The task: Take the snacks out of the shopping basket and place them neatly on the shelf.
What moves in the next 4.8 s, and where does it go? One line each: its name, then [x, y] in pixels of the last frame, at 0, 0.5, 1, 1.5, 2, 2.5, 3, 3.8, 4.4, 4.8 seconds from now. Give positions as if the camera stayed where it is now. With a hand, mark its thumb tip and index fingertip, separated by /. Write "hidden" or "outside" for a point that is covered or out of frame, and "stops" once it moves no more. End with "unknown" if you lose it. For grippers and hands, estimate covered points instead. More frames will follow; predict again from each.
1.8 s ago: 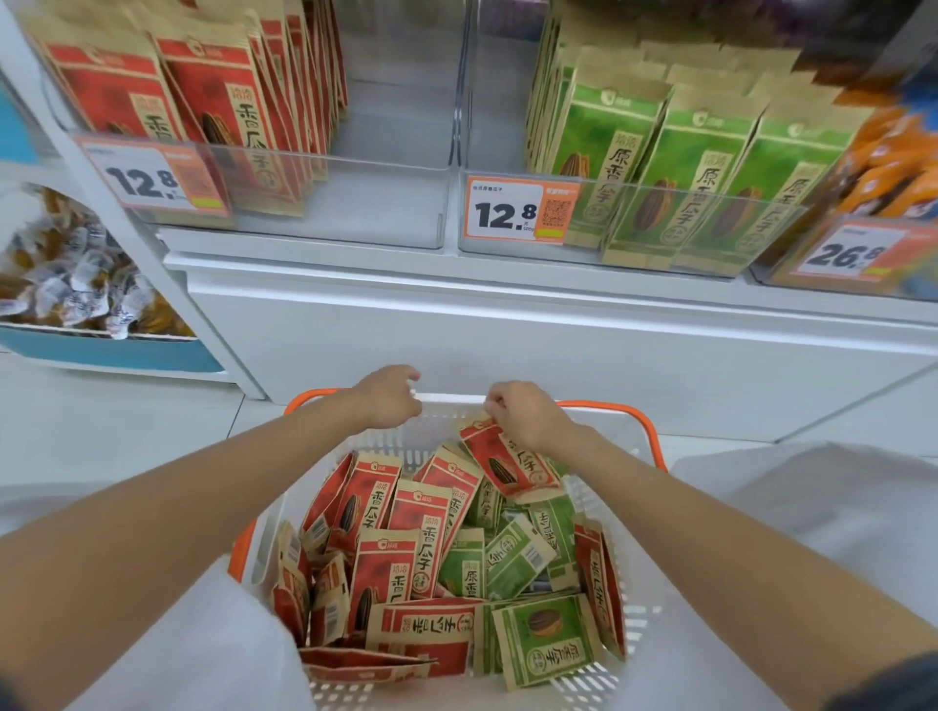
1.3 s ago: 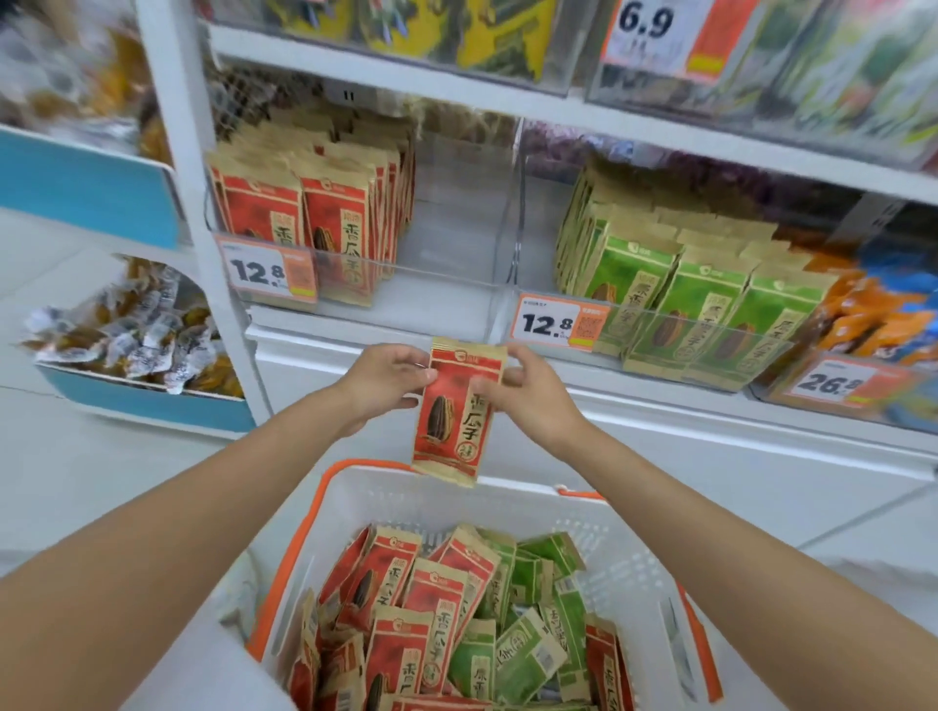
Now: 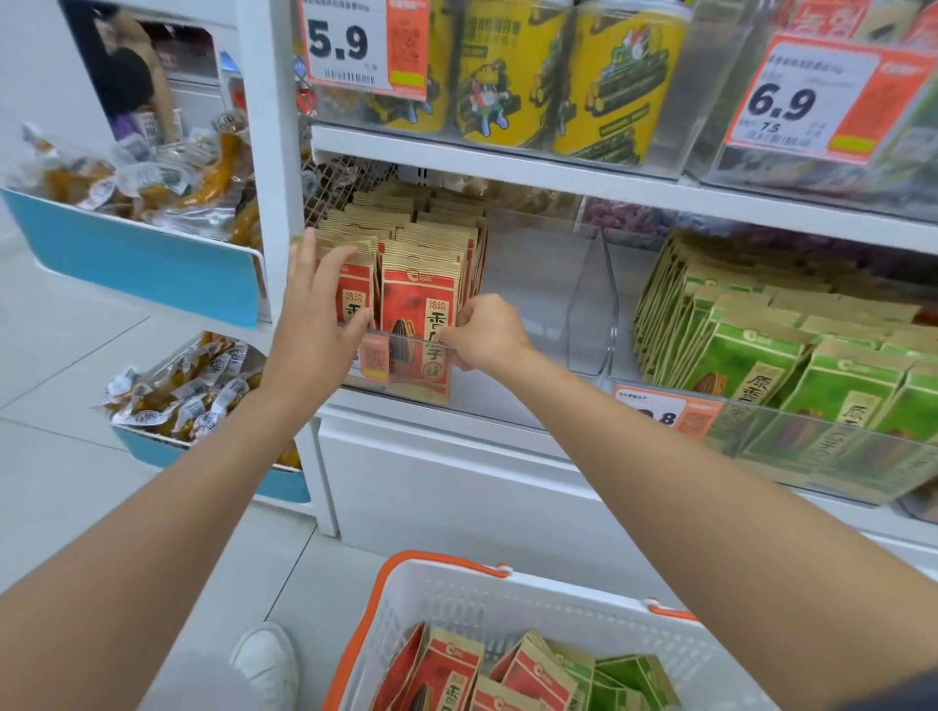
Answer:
red sunflower seed packet: [536, 679] [536, 679] [536, 679] [536, 679] [541, 700] [535, 549] [460, 236] [414, 330] stops
left hand: [370, 310]/[353, 247] [368, 295]/[319, 231] [429, 330]/[411, 320] [483, 629]/[477, 632] [505, 654]/[502, 649] [522, 507]/[519, 491] [422, 202]/[432, 179] [404, 268]/[405, 261] [427, 255]/[409, 243] [409, 249]/[400, 250]
right hand: [442, 335]/[451, 341] [429, 348]/[432, 336] [504, 357]/[486, 346] [577, 685]/[581, 697] [571, 685]/[574, 706] [563, 486]/[570, 496] [476, 255]/[475, 222] [429, 320]/[438, 325] [525, 253]/[505, 284] [456, 251]/[412, 292]

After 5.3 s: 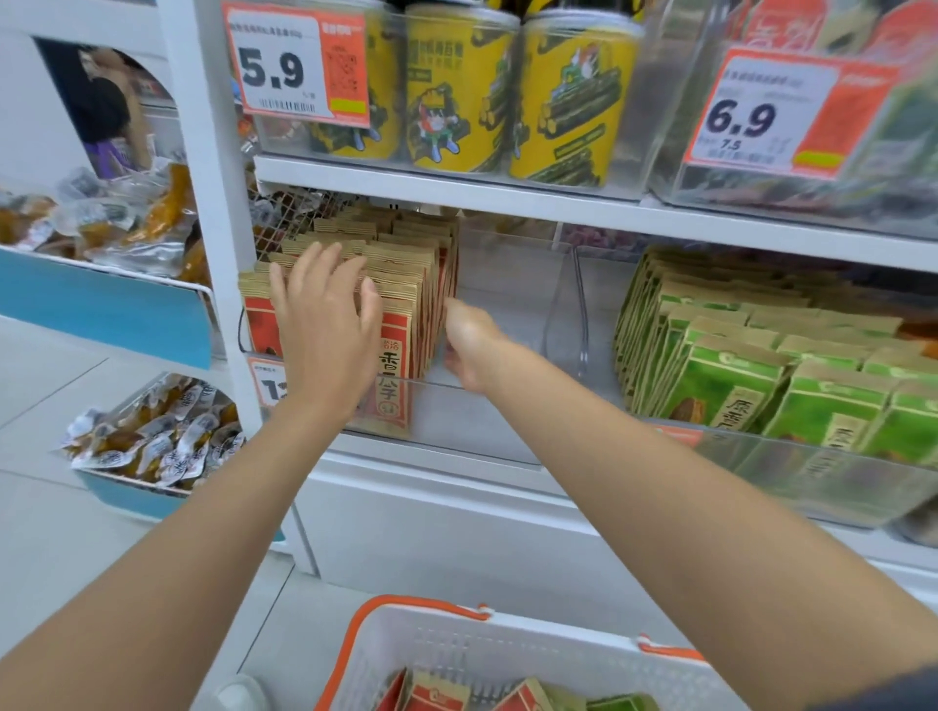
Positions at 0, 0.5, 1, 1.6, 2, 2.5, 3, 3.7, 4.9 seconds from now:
red sunflower seed packet: [523, 699] [523, 699] outside [527, 609] [534, 444] [503, 294] [488, 279] stops
left hand: [365, 280]/[364, 265] [504, 560]/[493, 567] outside [542, 597]/[543, 589] [533, 418]/[531, 410] [405, 281]/[405, 289] [407, 283]/[409, 279] [407, 284]/[411, 279] [503, 681]/[492, 672]
right hand: [440, 306]/[418, 321] [550, 554]/[547, 572] outside [573, 572]/[577, 588] [547, 495]/[545, 465] [499, 309]/[506, 308] [499, 303]/[496, 287] [496, 302]/[518, 286] outside/[582, 676]

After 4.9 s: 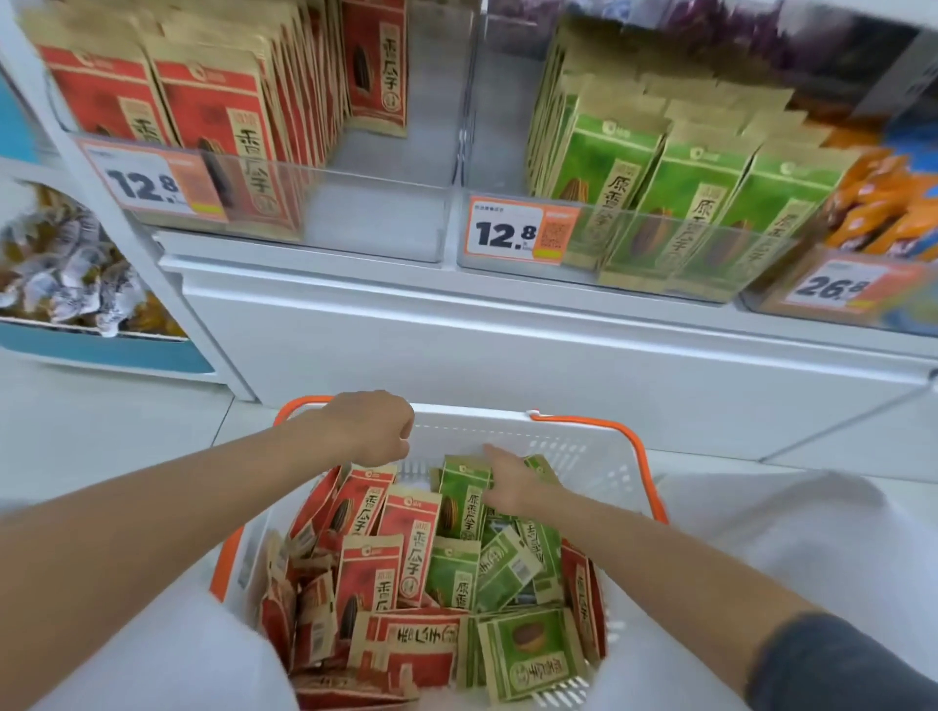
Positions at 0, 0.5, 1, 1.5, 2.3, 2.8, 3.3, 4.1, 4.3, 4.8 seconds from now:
green sunflower seed packet: [465, 498] [459, 493] [584, 194] [607, 178] [605, 205] stops
green sunflower seed packet: [506, 567] [506, 567] [506, 567] [506, 567] [506, 567] [503, 570] [501, 555] [492, 363] [505, 347] [636, 73]
left hand: [404, 439]/[398, 437] [413, 435]/[413, 423] [552, 203]/[570, 168] [565, 175]/[565, 145] [442, 410]/[448, 409] [445, 465]/[448, 458] [437, 470]/[432, 473] [487, 363]/[503, 356] [495, 338]/[503, 332] [602, 81]/[611, 38]
right hand: [486, 496]/[486, 446] [475, 470]/[476, 492] [642, 143]/[637, 116] [656, 155]/[667, 96] [528, 420]/[514, 414] [524, 568]/[528, 555] [500, 523]/[508, 528] [518, 345]/[518, 312] [523, 324]/[522, 297] [677, 62]/outside

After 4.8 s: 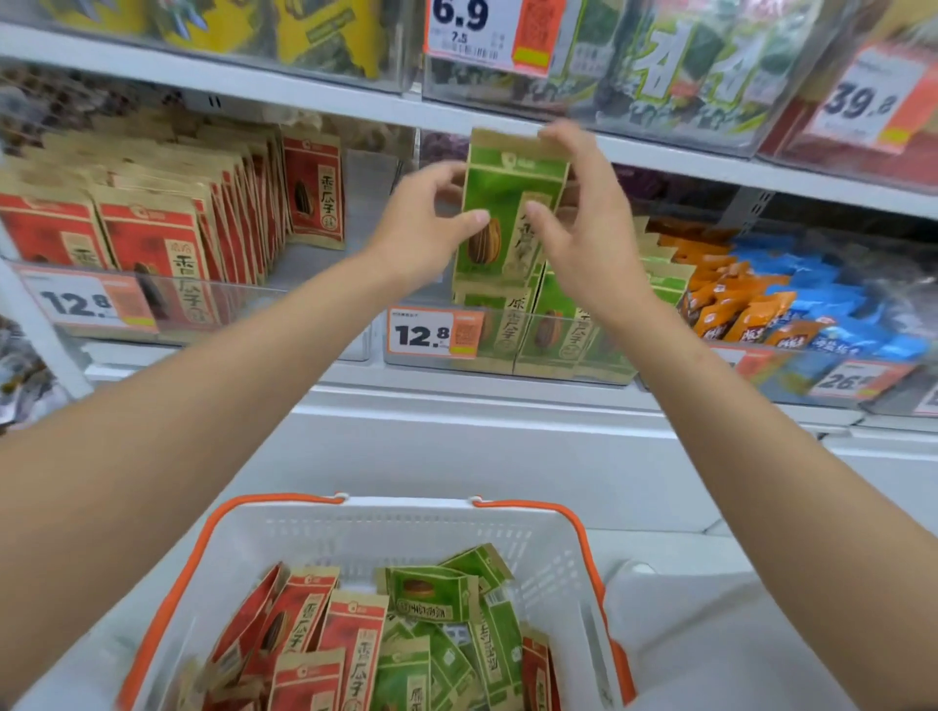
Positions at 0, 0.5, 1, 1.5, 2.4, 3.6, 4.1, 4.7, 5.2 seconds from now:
green sunflower seed packet: [509, 214] [497, 296] [503, 305] stops
green sunflower seed packet: outside outside outside outside outside [401, 573] [420, 542] [429, 421] [439, 192]
left hand: [482, 220]/[487, 190] [481, 275]/[469, 255] [502, 292]/[476, 252] [446, 360]/[454, 337] [383, 587]/[376, 597] [390, 505]/[392, 526] [397, 547]/[408, 481] [418, 432]/[426, 413] [368, 204]/[363, 203]
right hand: [534, 209]/[545, 140] [532, 241]/[514, 230] [550, 265]/[540, 245] [481, 428]/[456, 394] outside [428, 573]/[437, 537] [439, 519]/[444, 507] [454, 424]/[457, 417] [456, 206]/[451, 184]

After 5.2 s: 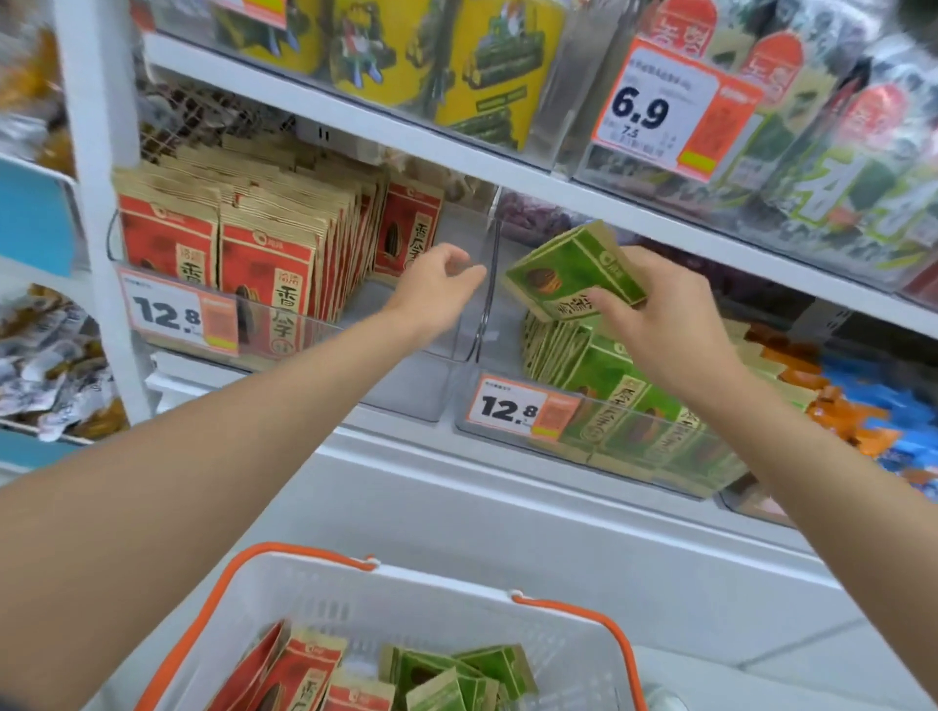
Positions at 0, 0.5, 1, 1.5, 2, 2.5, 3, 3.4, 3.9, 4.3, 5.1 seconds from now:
green sunflower seed packet: [575, 273] [527, 268] [527, 271] [528, 272] [518, 274] stops
green sunflower seed packet: [438, 696] [438, 696] [438, 696] [438, 696] [438, 696] [438, 696] outside [473, 686] [497, 562] [482, 586] [545, 298]
left hand: [480, 266]/[470, 261] [473, 280]/[471, 295] [478, 275]/[488, 288] [493, 260]/[486, 281] [477, 285]/[472, 305] [443, 499]/[442, 513] [416, 629]/[408, 632] [387, 631]/[392, 605] [431, 556]/[421, 538] [492, 524]/[491, 516] [438, 327]/[433, 332]
right hand: [588, 290]/[583, 266] [532, 259]/[543, 238] [544, 246]/[535, 235] [549, 237]/[542, 230] [515, 270]/[517, 250] [504, 487]/[489, 478] outside/[424, 665] [488, 644]/[493, 639] [542, 593]/[541, 557] [494, 577]/[494, 536] [557, 294]/[563, 271]

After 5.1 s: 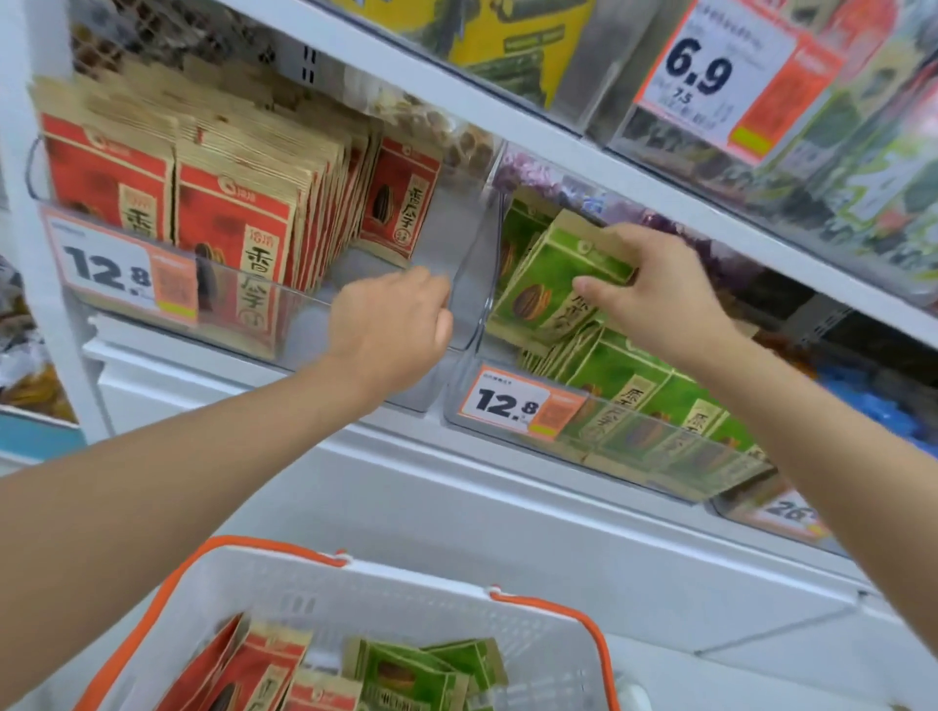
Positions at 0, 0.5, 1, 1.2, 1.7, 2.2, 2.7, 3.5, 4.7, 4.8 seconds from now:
green sunflower seed packet: [560, 284] [525, 257] [525, 256] [524, 262] [504, 324] stops
green sunflower seed packet: [405, 676] [405, 676] [405, 676] [405, 676] [405, 676] [405, 676] [405, 676] [434, 613] [591, 256] [609, 253]
left hand: [435, 307]/[427, 313] [426, 307]/[417, 326] [453, 306]/[426, 325] [454, 307]/[426, 328] [458, 308]/[427, 328] [451, 472]/[442, 465] [422, 662]/[414, 657] [431, 631]/[433, 576] [430, 257]/[432, 235] [427, 265]/[427, 231]
right hand: [573, 280]/[581, 254] [548, 236]/[541, 190] [549, 233]/[539, 193] [548, 236]/[540, 195] [540, 229]/[543, 190] [534, 468]/[513, 454] outside/[493, 686] [476, 554]/[476, 568] [622, 237]/[646, 231] [633, 246]/[656, 241]

